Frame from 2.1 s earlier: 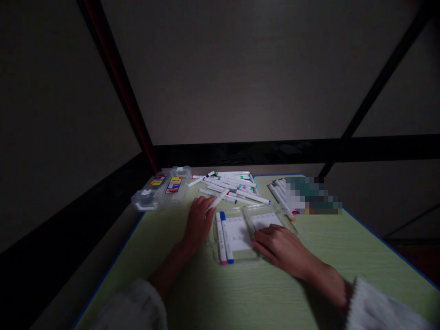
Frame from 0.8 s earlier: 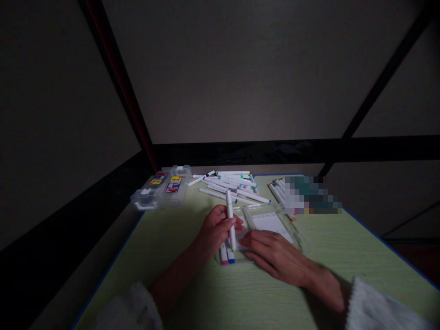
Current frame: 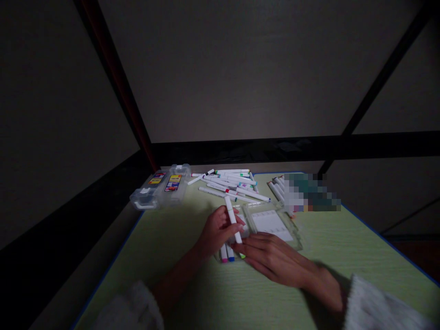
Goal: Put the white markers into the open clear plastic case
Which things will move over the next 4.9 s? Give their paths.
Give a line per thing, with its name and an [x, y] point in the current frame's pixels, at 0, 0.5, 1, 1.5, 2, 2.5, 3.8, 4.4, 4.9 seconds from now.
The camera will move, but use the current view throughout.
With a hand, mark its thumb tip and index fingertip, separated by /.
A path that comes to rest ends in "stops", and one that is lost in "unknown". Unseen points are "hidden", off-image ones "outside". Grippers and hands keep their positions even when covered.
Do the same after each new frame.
white marker with lime green cap: [234, 225] [235, 227] [234, 227] [233, 228] [229, 225] [231, 225] [232, 234] stops
left hand: [245, 226]/[238, 215] [240, 222]/[237, 212] [244, 224]/[235, 216] [241, 222]/[229, 202] [234, 217]/[221, 194] [236, 219]/[223, 195] [223, 213]/[226, 207] stops
right hand: [246, 258]/[232, 252] [245, 260]/[232, 251] [245, 262]/[232, 253] [244, 262]/[233, 253] [247, 255]/[253, 264] [243, 258]/[253, 263] [240, 263]/[251, 263] stops

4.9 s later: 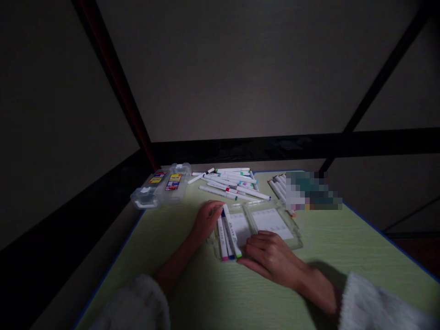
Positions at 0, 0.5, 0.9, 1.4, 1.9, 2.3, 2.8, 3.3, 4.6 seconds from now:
left hand: [221, 209]/[226, 206] [221, 212]/[225, 208] [222, 214]/[226, 208] [221, 215]/[226, 208] [221, 217]/[226, 208] [222, 217]/[227, 209] [221, 217]/[226, 208] [222, 217]/[228, 210] [225, 221]/[233, 220]
right hand: [240, 261]/[249, 261] [238, 260]/[248, 261] [238, 260]/[248, 260] [238, 260]/[247, 259] [238, 260]/[246, 255] [239, 261]/[243, 251] [240, 261]/[230, 225] [240, 262]/[230, 227] [244, 264]/[234, 245]

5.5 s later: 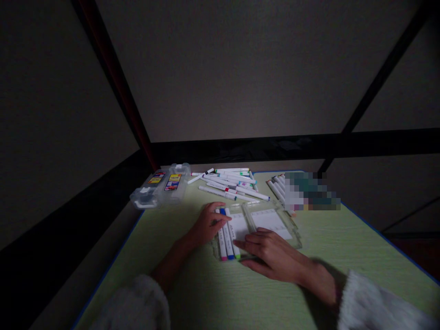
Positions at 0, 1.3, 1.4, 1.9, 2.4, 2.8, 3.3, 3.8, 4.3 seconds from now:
right hand: [243, 263]/[233, 247] [264, 197]/[265, 195] [259, 197]/[263, 196] [256, 199]/[258, 195] [256, 198]/[259, 197] [255, 199]/[257, 196] [254, 201]/[257, 197] [256, 198]/[258, 199] [258, 197]/[258, 199]

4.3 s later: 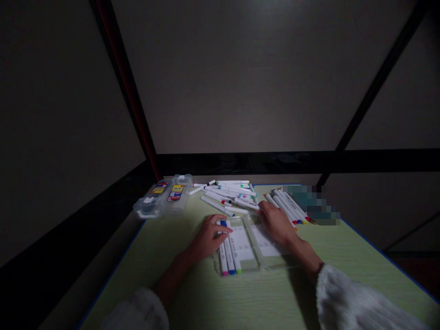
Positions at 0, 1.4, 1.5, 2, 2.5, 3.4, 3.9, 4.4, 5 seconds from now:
white marker with dark blue cap: [251, 206] [242, 217] [242, 217] [241, 217] [238, 221] [235, 228] [234, 235] [236, 242] [238, 244]
left hand: [226, 234]/[233, 233] [225, 232]/[227, 206] [225, 233]/[227, 207] [225, 232]/[227, 207] [223, 230]/[224, 206] [222, 230]/[226, 208] [221, 229]/[226, 209] [223, 231]/[230, 216] [225, 233]/[233, 220]
right hand: [259, 210]/[260, 212] [251, 223]/[253, 225] [250, 223]/[253, 225] [248, 225]/[251, 227] [244, 230]/[236, 217] [238, 253]/[233, 242] [237, 267]/[232, 249] [238, 274]/[233, 257] [239, 275]/[235, 259]

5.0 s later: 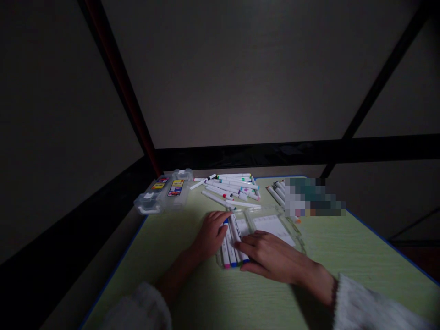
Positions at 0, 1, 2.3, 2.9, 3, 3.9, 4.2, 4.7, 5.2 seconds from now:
white marker with dark blue cap: [239, 237] [238, 239] [238, 239] [238, 240] [239, 240] [239, 238] [239, 237] [240, 232] [257, 201]
right hand: [240, 268]/[236, 252] [240, 271]/[237, 256] [240, 272]/[238, 257] [241, 272]/[240, 255] [241, 272]/[239, 254] [242, 268]/[239, 255] [241, 266]/[239, 256] [241, 260]/[241, 251] [259, 226]/[253, 216]

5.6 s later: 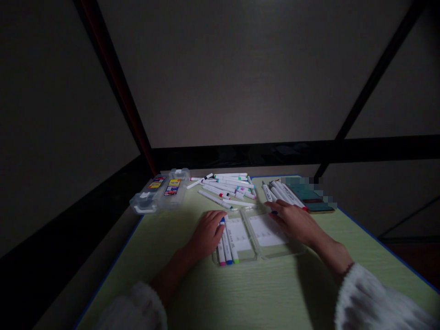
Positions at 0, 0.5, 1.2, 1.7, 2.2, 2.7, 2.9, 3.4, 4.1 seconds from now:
white marker with dark blue cap: [271, 198] [285, 195] [293, 200] [289, 200] [286, 200] stops
left hand: [223, 226]/[229, 215] [222, 226]/[229, 216] [223, 224]/[228, 215] [223, 224]/[229, 214] [223, 225]/[228, 214] [212, 212]/[216, 205] [207, 209]/[211, 202] [205, 205]/[212, 193] [207, 205]/[212, 203]
right hand: [272, 212]/[265, 205] [291, 212]/[281, 206] [291, 215]/[287, 214] unknown

